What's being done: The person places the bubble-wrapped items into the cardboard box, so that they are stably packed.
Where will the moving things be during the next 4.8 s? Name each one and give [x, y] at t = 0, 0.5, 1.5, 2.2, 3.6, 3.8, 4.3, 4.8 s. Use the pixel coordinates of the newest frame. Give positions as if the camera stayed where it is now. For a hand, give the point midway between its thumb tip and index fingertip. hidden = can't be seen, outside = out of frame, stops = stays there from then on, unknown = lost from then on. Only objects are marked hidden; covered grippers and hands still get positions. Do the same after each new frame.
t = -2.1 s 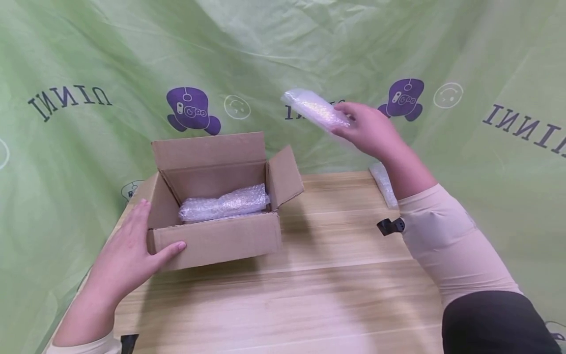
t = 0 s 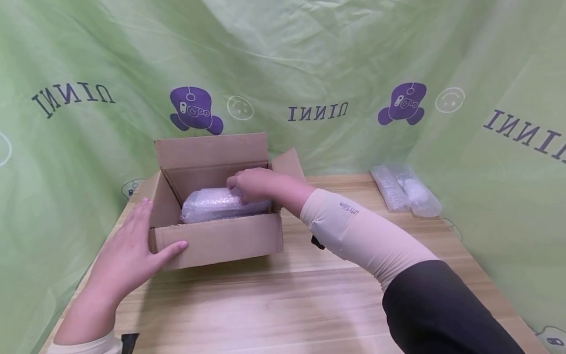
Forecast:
right hand: [236, 198] [234, 195] [324, 116] [384, 155] [388, 194] stops

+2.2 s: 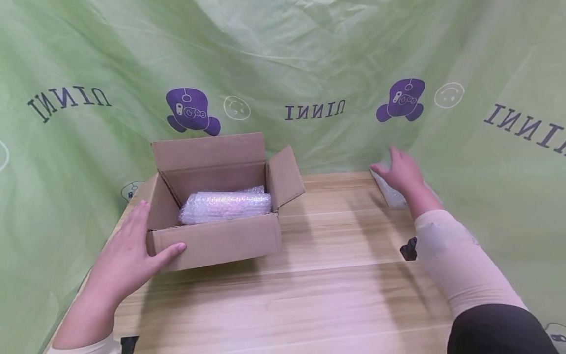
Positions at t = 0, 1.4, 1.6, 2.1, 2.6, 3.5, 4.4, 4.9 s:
bubble-wrapped slim rectangular item: [387, 188] [387, 182] [385, 183] [380, 184] [379, 184] [348, 144] [256, 135] [225, 176]
right hand: [383, 153] [388, 192] [390, 192] [391, 191] [388, 189] [362, 148] [274, 138] [237, 173]

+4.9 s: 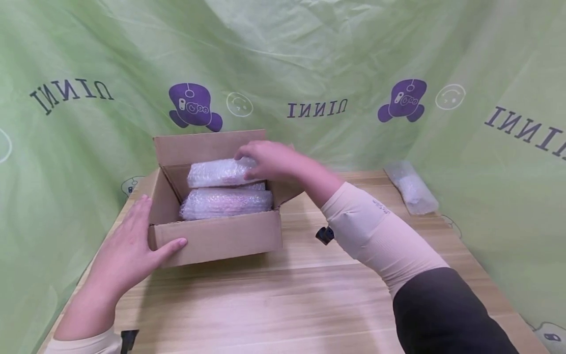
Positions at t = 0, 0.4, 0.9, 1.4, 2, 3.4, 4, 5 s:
bubble-wrapped slim rectangular item: [226, 172] [225, 186] [225, 191] [226, 189] stops
wide bubble-wrapped white item: [412, 188] [412, 188] [412, 188] [412, 188] [412, 188] [411, 187] [412, 187] [401, 176]
right hand: [239, 169] [232, 184] [229, 191] [231, 185] [281, 125] [409, 188] [416, 192] [407, 180]

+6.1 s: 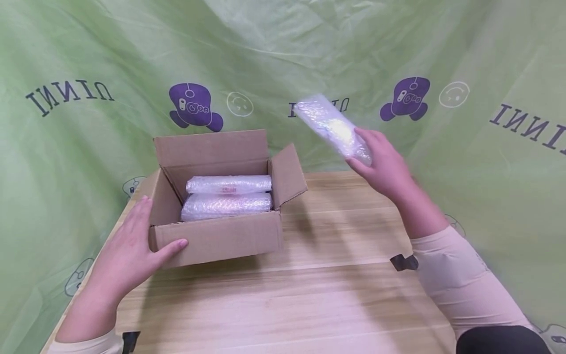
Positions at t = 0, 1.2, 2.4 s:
wide bubble-wrapped white item: [334, 130] [221, 186] hidden
right hand: [352, 142] [241, 185] unknown

